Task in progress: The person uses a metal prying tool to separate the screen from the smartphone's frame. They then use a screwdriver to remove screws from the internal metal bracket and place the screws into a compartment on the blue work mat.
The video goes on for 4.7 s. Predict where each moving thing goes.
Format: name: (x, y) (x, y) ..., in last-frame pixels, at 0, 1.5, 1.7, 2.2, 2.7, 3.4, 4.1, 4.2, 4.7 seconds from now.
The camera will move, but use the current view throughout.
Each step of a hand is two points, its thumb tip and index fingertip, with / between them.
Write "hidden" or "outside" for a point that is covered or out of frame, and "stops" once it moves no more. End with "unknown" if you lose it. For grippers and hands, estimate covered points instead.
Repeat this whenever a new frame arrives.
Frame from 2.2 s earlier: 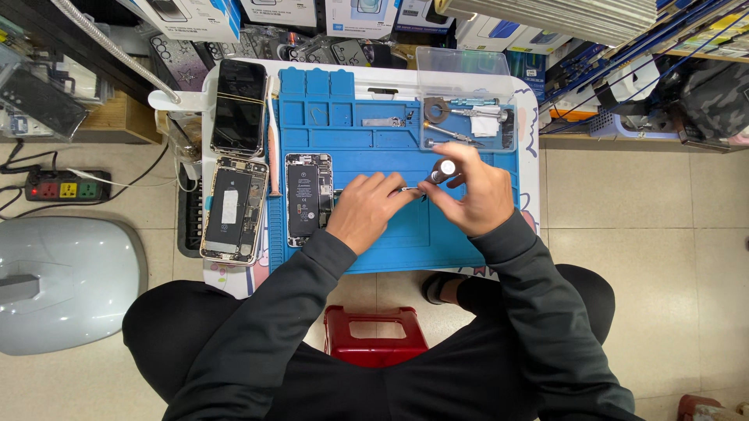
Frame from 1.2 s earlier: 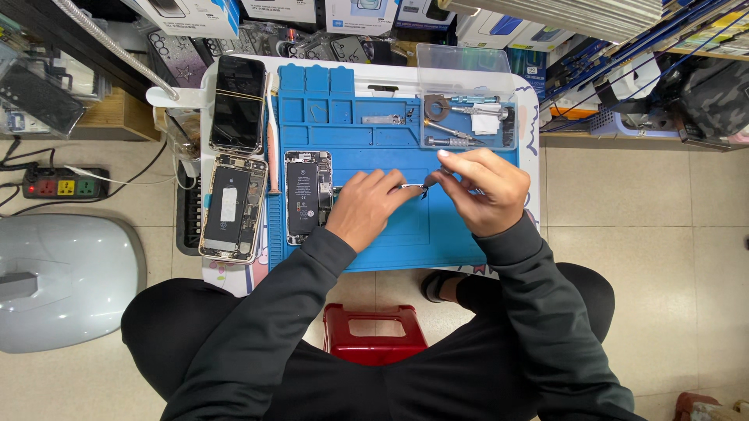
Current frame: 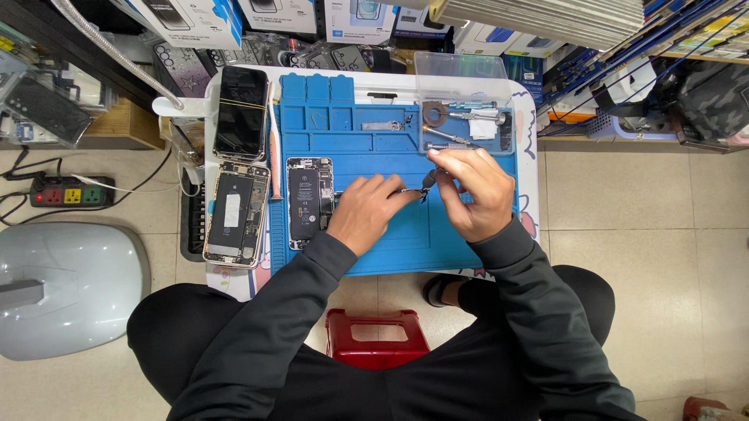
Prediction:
detached phone screen: (400, 191) (387, 197) stops
silver precision screwdriver: (429, 179) (432, 181) (432, 180) (434, 178) (444, 172) (392, 211) stops
left hand: (397, 191)/(414, 196) (372, 198)/(381, 195) (374, 197)/(380, 198) (377, 194)/(381, 194) (377, 195)/(380, 189) (371, 198)/(382, 181) (366, 202)/(383, 183) (366, 201)/(383, 182) (370, 216)/(382, 184)
right hand: (440, 167)/(429, 154) (426, 189)/(431, 153) (425, 190)/(431, 154) (426, 187)/(434, 150) (427, 186)/(447, 145) (380, 220)/(394, 190) stops

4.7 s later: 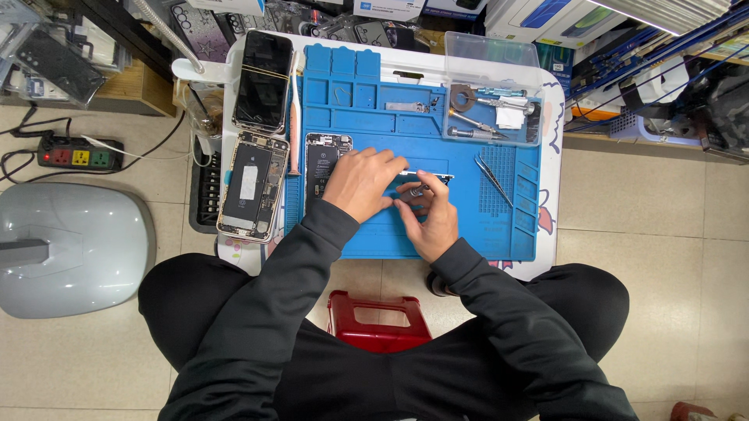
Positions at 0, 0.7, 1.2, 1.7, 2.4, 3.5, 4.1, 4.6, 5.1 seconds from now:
silver precision screwdriver: (415, 193) (420, 194) (476, 167) (494, 153) (513, 111) (497, 123) stops
curved metal tweezers: (493, 181) (493, 181) (493, 181) (493, 181) (493, 181) (488, 172) (507, 152) (446, 218) (431, 202)
left hand: (387, 199)/(403, 167) (389, 201)/(400, 165) (389, 195)/(402, 167) (403, 183)/(407, 166) (383, 175)/(398, 168) (374, 174)/(379, 168) stops
right hand: (402, 202)/(421, 172) (406, 202)/(425, 174) (450, 171)/(506, 142) (463, 156)/(529, 122) (498, 115)/(505, 98) (489, 184)/(496, 171) (508, 161)/(525, 140) (415, 210)/(420, 222) (419, 201)/(420, 197)

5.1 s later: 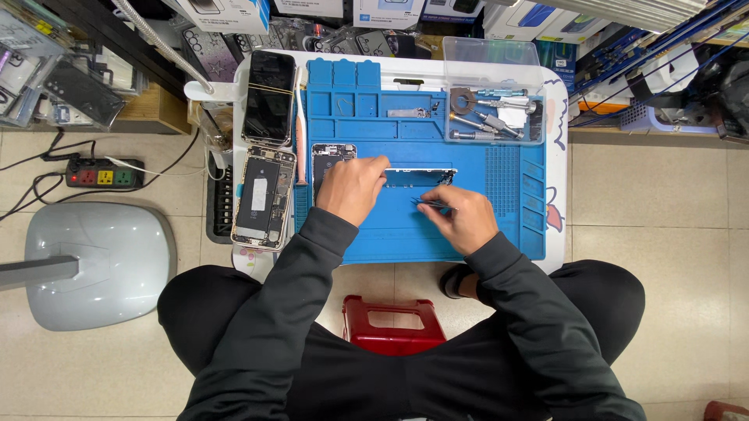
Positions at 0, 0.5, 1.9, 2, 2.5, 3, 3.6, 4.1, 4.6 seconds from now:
curved metal tweezers: (435, 205) (428, 214) (576, 175) (595, 162) (571, 167) (568, 168) (548, 168) (504, 194) (509, 197)
left hand: (378, 178)/(381, 175) (378, 179)/(381, 175) (382, 179)/(377, 175) (382, 180)/(378, 175) (382, 180)/(385, 175) (381, 182)/(383, 176) (381, 182)/(385, 175) (382, 184)/(390, 174) (407, 188)/(406, 179)
right hand: (424, 204)/(424, 201) (412, 211)/(413, 209) (531, 173)/(539, 170) (558, 161)/(568, 157) (545, 174)/(547, 171) (542, 176)/(544, 172) (521, 166)/(518, 160) (505, 182)/(495, 175) (515, 183)/(504, 173)

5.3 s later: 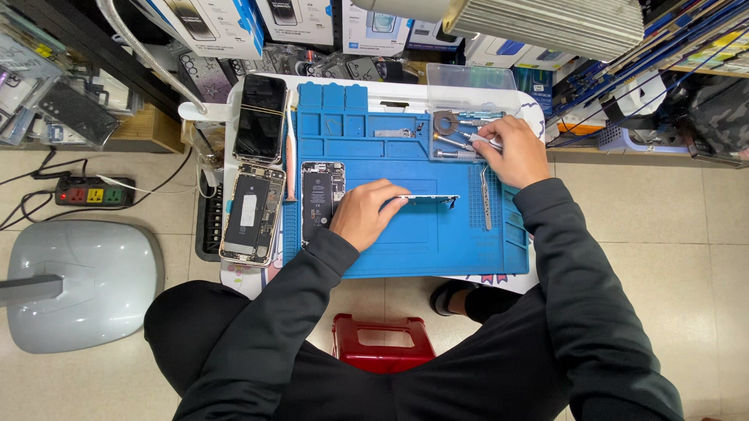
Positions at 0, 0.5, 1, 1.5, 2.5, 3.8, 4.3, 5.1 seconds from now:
silver precision screwdriver: (482, 140) (471, 148) (431, 180) (432, 179) (416, 184) (417, 183) (410, 187) (416, 177)
right hand: (479, 144)/(482, 136) (454, 149)/(448, 145) (415, 186)/(417, 182) (417, 185)/(419, 181) (413, 188)/(417, 171) (414, 183)/(415, 178) (419, 181)/(407, 175) (410, 189)/(421, 157)

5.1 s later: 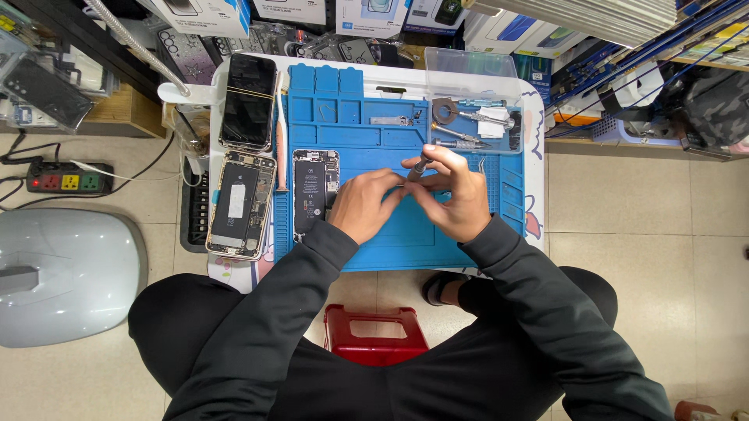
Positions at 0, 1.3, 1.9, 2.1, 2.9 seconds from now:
detached phone screen: (405, 187) (418, 189) stops
silver precision screwdriver: (418, 168) (487, 122) (482, 129) stops
curved metal tweezers: (482, 167) (482, 167) (482, 167) (482, 167) (493, 189)
right hand: (410, 181)/(423, 147) (474, 124)/(478, 111) (474, 128)/(469, 122) (483, 127)/(479, 124) (494, 169)/(480, 164)

